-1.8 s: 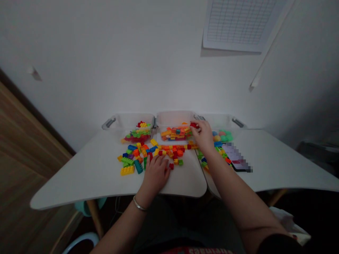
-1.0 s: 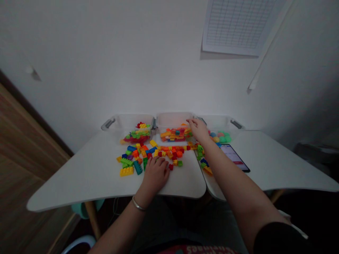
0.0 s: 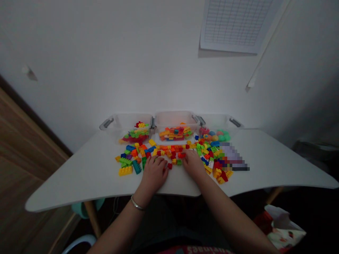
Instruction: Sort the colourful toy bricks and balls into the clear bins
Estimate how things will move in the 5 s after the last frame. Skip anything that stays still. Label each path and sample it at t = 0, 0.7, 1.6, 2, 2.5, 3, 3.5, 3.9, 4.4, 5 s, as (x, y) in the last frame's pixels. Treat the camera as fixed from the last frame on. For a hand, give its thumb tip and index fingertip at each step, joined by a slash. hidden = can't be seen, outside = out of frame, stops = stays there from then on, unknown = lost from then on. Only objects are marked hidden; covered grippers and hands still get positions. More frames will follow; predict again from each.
orange brick: (181, 155) (189, 148) hidden hidden hidden hidden hidden hidden hidden hidden
orange brick: hidden (180, 156) (180, 156) (180, 156) (180, 156) (182, 153) (184, 155) (188, 141) (194, 121) hidden
right hand: (185, 158)/(180, 153) (189, 149)/(187, 144) (185, 121)/(184, 123) (195, 127)/(194, 120) (184, 157)/(178, 152) (184, 158)/(181, 152) (184, 156)/(181, 155) (186, 158)/(179, 153) (193, 122)/(192, 119) (187, 121)/(185, 124)

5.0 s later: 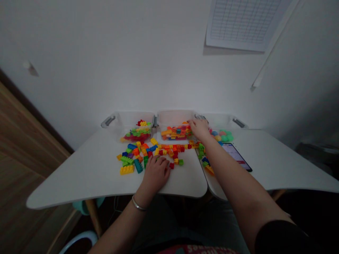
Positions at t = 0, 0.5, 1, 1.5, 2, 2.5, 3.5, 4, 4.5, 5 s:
small red brick: (186, 147) (186, 147) (185, 148) (185, 149) (184, 151) (186, 154) (187, 124) hidden hidden hidden
right hand: (190, 121)/(188, 124) (190, 140)/(186, 134) (186, 154)/(180, 149) (184, 152)/(182, 147) (184, 152)/(183, 149) (185, 155)/(185, 150) (187, 122)/(188, 126) (192, 131)/(187, 128) (186, 151)/(180, 146) (184, 153)/(182, 150)

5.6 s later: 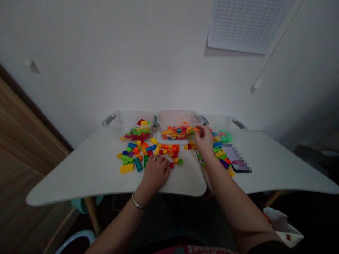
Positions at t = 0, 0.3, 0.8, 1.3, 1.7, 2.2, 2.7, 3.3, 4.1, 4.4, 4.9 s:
small orange brick: (198, 130) (193, 118) hidden hidden hidden hidden hidden hidden hidden hidden hidden
small yellow brick: (186, 147) (186, 147) (186, 147) (186, 147) (185, 148) (184, 149) (185, 146) (193, 121) hidden hidden hidden
right hand: (196, 132)/(195, 126) (192, 120)/(190, 118) (190, 122)/(187, 125) (188, 142)/(185, 140) (186, 149)/(183, 146) (184, 152)/(181, 148) (183, 147)/(181, 143) (191, 119)/(190, 120) (203, 125)/(197, 128) (192, 147)/(190, 143) (190, 149)/(188, 144)

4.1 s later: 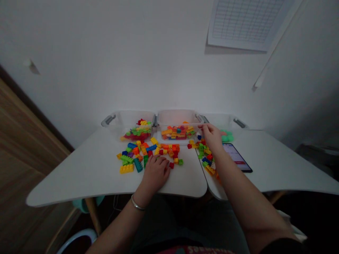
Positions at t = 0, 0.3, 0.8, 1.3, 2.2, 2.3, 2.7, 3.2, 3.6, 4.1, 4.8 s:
small red brick: (190, 146) (189, 146) (189, 147) (189, 146) (194, 134) (194, 133) (197, 126) hidden hidden hidden hidden
right hand: (203, 125)/(197, 127) (192, 147)/(190, 143) (191, 149)/(189, 144) (192, 149)/(191, 141) (187, 153)/(185, 155) (187, 154)/(185, 156) (197, 126)/(195, 125) (190, 122)/(189, 125) (196, 122)/(194, 119) (195, 154)/(196, 145) (197, 152)/(195, 146)

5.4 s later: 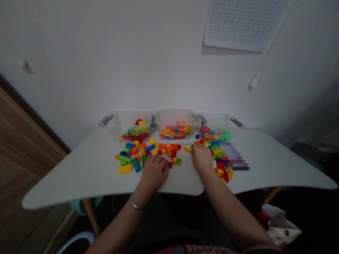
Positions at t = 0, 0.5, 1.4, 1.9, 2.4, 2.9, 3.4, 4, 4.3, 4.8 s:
flat yellow brick: (187, 149) (182, 148) (182, 148) (182, 148) (182, 148) (184, 149) (186, 151) (180, 153) (180, 153) (184, 154)
small lime green brick: (192, 148) (188, 148) (184, 120) (177, 127) stops
right hand: (194, 150)/(194, 147) (189, 151)/(188, 146) (185, 122)/(183, 117) (182, 125)/(181, 124) (189, 137)/(187, 131) (184, 155)/(180, 148) (185, 153)/(185, 148) (187, 151)/(187, 152) (182, 155)/(179, 150) (187, 155)/(183, 150)

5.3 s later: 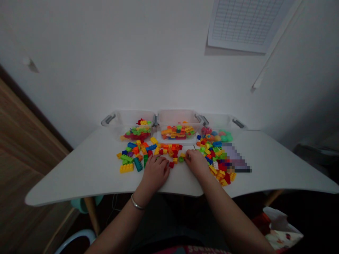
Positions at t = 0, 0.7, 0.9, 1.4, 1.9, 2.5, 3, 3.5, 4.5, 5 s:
flat yellow brick: (184, 156) (191, 119) (188, 123) hidden hidden hidden hidden hidden hidden hidden
long lime green brick: hidden hidden hidden (199, 149) (200, 150) (194, 148) (185, 144) (191, 121) hidden hidden
right hand: (187, 158)/(187, 158) (196, 123)/(193, 122) (192, 124)/(186, 123) (198, 126)/(195, 121) (200, 151)/(205, 149) (195, 150)/(198, 148) (188, 147)/(190, 144) (196, 124)/(196, 121) (203, 149)/(201, 143) (204, 162)/(200, 158)

